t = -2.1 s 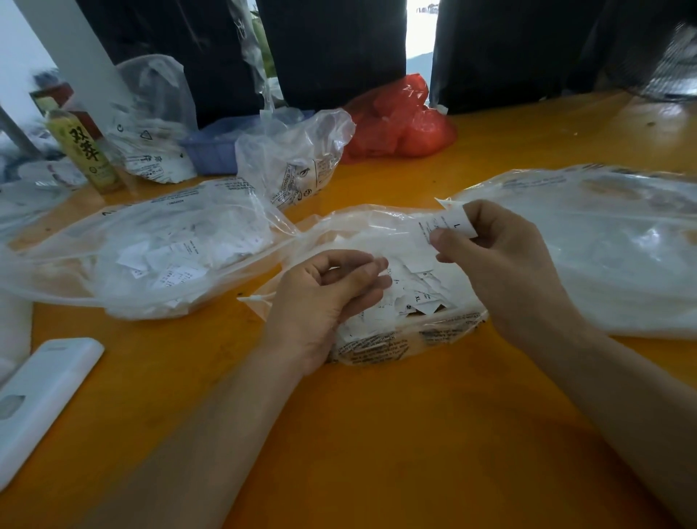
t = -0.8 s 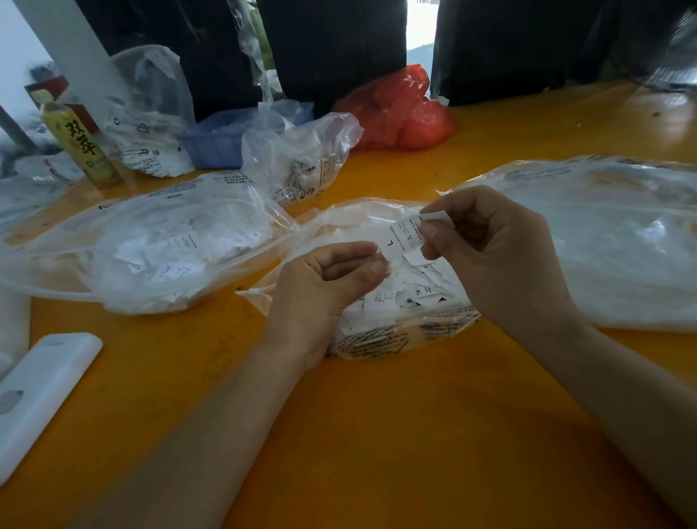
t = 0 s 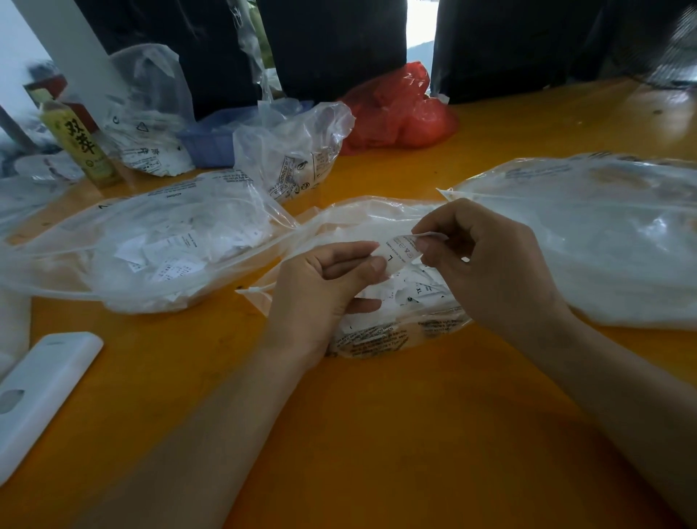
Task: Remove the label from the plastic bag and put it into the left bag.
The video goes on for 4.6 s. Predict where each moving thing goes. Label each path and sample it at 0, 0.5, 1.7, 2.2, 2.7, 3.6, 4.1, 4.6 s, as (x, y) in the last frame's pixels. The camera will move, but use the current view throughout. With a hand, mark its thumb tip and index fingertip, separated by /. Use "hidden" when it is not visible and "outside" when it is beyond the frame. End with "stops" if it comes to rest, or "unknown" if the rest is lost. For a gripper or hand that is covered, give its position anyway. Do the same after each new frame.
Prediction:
white printed label: (400, 250) (399, 257) (266, 217) hidden hidden (179, 261) stops
small clear plastic sleeve: (383, 264) (389, 266) (262, 219) hidden hidden hidden hidden hidden
small clear plastic sleeve: hidden hidden hidden hidden hidden (539, 193) (386, 266) (389, 275)
left hand: (382, 262)/(377, 245) (381, 264)/(379, 246) (241, 224)/(254, 212) (222, 246)/(222, 243) (206, 238)/(200, 239) (338, 231)/(366, 261) (380, 235)/(396, 261) (387, 268)/(366, 228)
right hand: (420, 241)/(416, 233) (415, 247)/(411, 240) (479, 191)/(477, 187) (561, 243)/(554, 241) (564, 249)/(561, 256) (552, 152)/(553, 167) (408, 248)/(406, 247) (396, 257)/(400, 264)

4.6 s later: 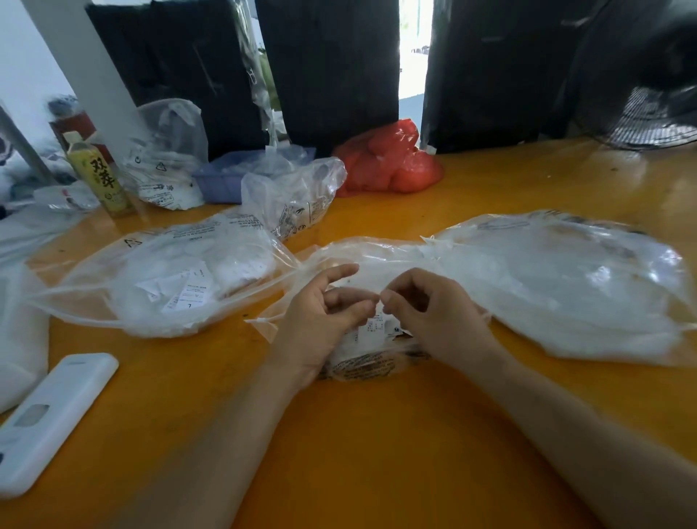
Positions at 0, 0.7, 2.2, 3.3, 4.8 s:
white printed label: hidden hidden hidden (391, 264) (383, 281)
small clear plastic sleeve: (378, 309) (368, 309) (345, 288) (367, 294) (378, 300)
left hand: (377, 303)/(360, 267) (372, 294)/(367, 296) (331, 270)/(339, 276) (367, 287)/(367, 278) (376, 291)/(377, 275)
right hand: (384, 293)/(387, 299) (371, 297)/(376, 305) (366, 318)/(382, 321) (407, 282)/(409, 270) (402, 291)/(402, 283)

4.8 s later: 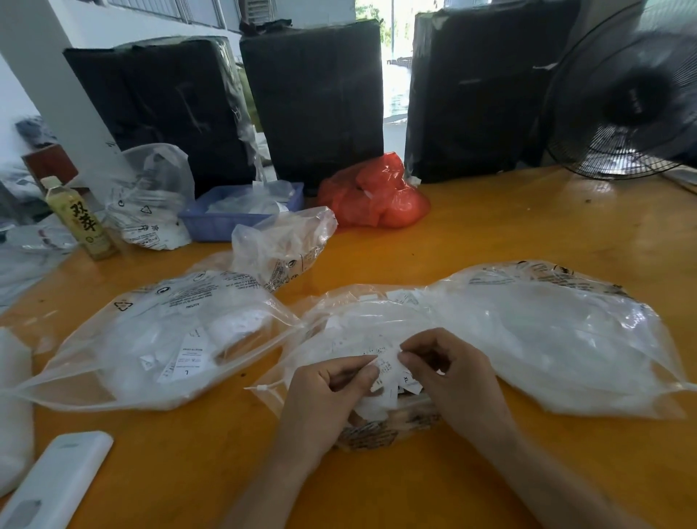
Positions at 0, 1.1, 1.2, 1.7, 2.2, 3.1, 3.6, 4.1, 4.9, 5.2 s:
white printed label: (389, 361) hidden hidden hidden (186, 357) stops
small clear plastic sleeve: hidden hidden hidden hidden (495, 312) (379, 376) (382, 371) (371, 366) (353, 360) (367, 366)
left hand: (379, 361)/(381, 347) (213, 345)/(199, 341) (220, 339)/(205, 343) (263, 328)/(264, 347) (333, 340)/(358, 353) (368, 362)/(364, 346) (373, 358)/(372, 342) (370, 351)/(370, 349) (349, 350)/(338, 332) (370, 359)/(361, 350)
right hand: (403, 356)/(403, 349) (449, 323)/(446, 318) (472, 315)/(466, 308) (545, 334)/(534, 346) (506, 289)/(501, 315) (387, 367)/(398, 326) (394, 357)/(394, 370) (376, 382)/(379, 389) (405, 352)/(415, 352) (416, 345)/(409, 339)

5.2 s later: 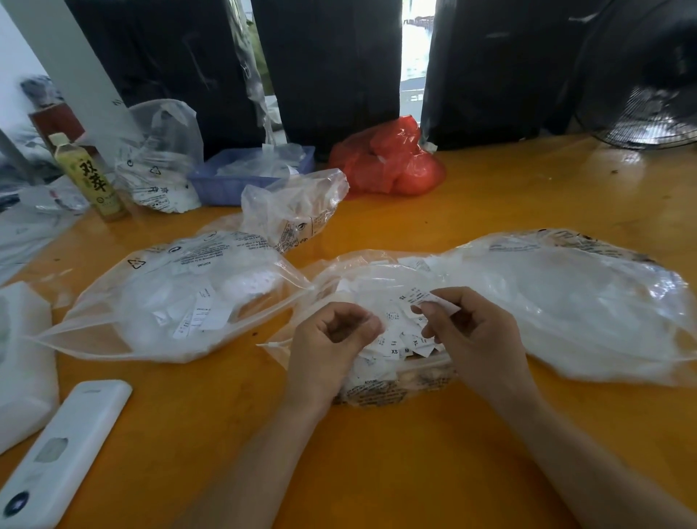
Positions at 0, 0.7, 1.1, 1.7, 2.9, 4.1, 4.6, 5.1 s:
white printed label: (427, 300) (406, 321) (404, 324) (400, 324) hidden (193, 314) stops
small clear plastic sleeve: (379, 326) (385, 332) (389, 331) (392, 332) hidden hidden hidden hidden
small clear plastic sleeve: hidden hidden hidden hidden hidden (399, 330) (386, 331) (359, 318)
left hand: (382, 320)/(373, 311) (385, 326)/(378, 317) (384, 326)/(381, 319) (388, 329)/(388, 320) (221, 303)/(208, 296) (400, 328)/(397, 308) (379, 314)/(375, 311) (353, 307)/(347, 308)
right hand: (430, 306)/(422, 301) (413, 324)/(409, 315) (417, 323)/(410, 317) (415, 315)/(421, 299) (536, 284)/(530, 285) (409, 311)/(395, 316) (403, 317)/(400, 330) (400, 324)/(396, 315)

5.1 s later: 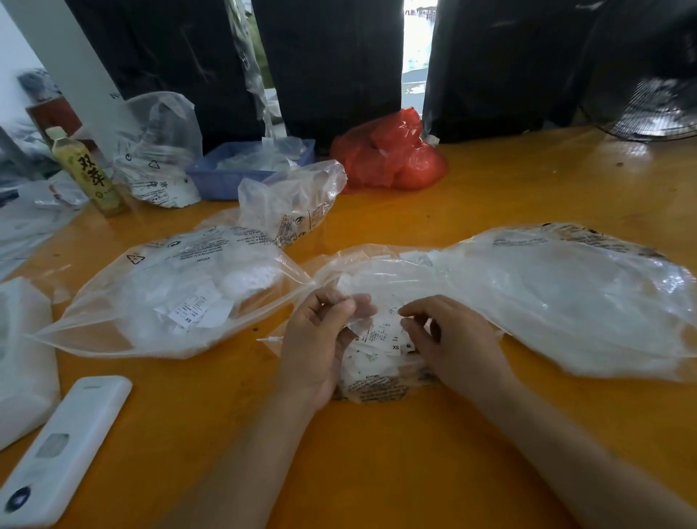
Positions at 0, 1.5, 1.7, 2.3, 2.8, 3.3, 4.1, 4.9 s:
white printed label: hidden (438, 284) (436, 284) (412, 307) (409, 312) (405, 319) (395, 324) hidden
small clear plastic sleeve: (360, 313) (379, 318) (385, 320) (393, 322) (398, 324) (398, 326) (393, 328) hidden
left hand: (354, 302)/(348, 303) (373, 304)/(378, 301) (380, 310)/(384, 305) (389, 320)/(390, 308) (392, 322)/(391, 311) (388, 319)/(388, 308) (387, 314)/(383, 299) (221, 293)/(228, 278)
right hand: (402, 320)/(398, 311) (437, 290)/(439, 292) (435, 291)/(434, 290) (428, 302)/(421, 296) (426, 304)/(419, 300) (420, 311)/(414, 310) (406, 314)/(405, 310) (507, 269)/(502, 267)

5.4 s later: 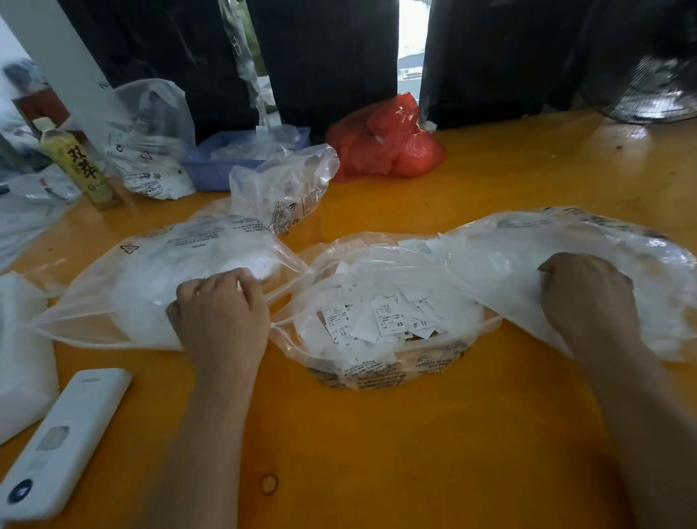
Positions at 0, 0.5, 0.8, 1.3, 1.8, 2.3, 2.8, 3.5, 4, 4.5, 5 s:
white printed label: (389, 314) (389, 314) (389, 314) (389, 314) (389, 314) (406, 326) (435, 281) (427, 282) (409, 296) (418, 287) (423, 286)
small clear plastic sleeve: hidden (514, 253) (388, 304) (393, 314) (382, 305) (369, 304) (381, 305) (389, 309) (392, 313) stops
left hand: (239, 272)/(235, 286) (347, 281)/(361, 288) (366, 282)/(391, 292) (383, 297)/(379, 289) (372, 295)/(368, 288) (366, 294)/(368, 287) (377, 301)/(378, 291) (385, 301)/(386, 295) (387, 304)/(389, 298) (390, 309)/(393, 300) (381, 304)/(391, 302)
right hand: (564, 280)/(552, 279) (532, 231)/(520, 245) (412, 295)/(404, 286) (403, 306)/(407, 273) (406, 297)/(402, 291) (392, 335)/(397, 303) (427, 282)/(420, 306) (429, 279)/(417, 281) (415, 292)/(403, 284) (420, 284)/(415, 277) (427, 281)/(418, 272)

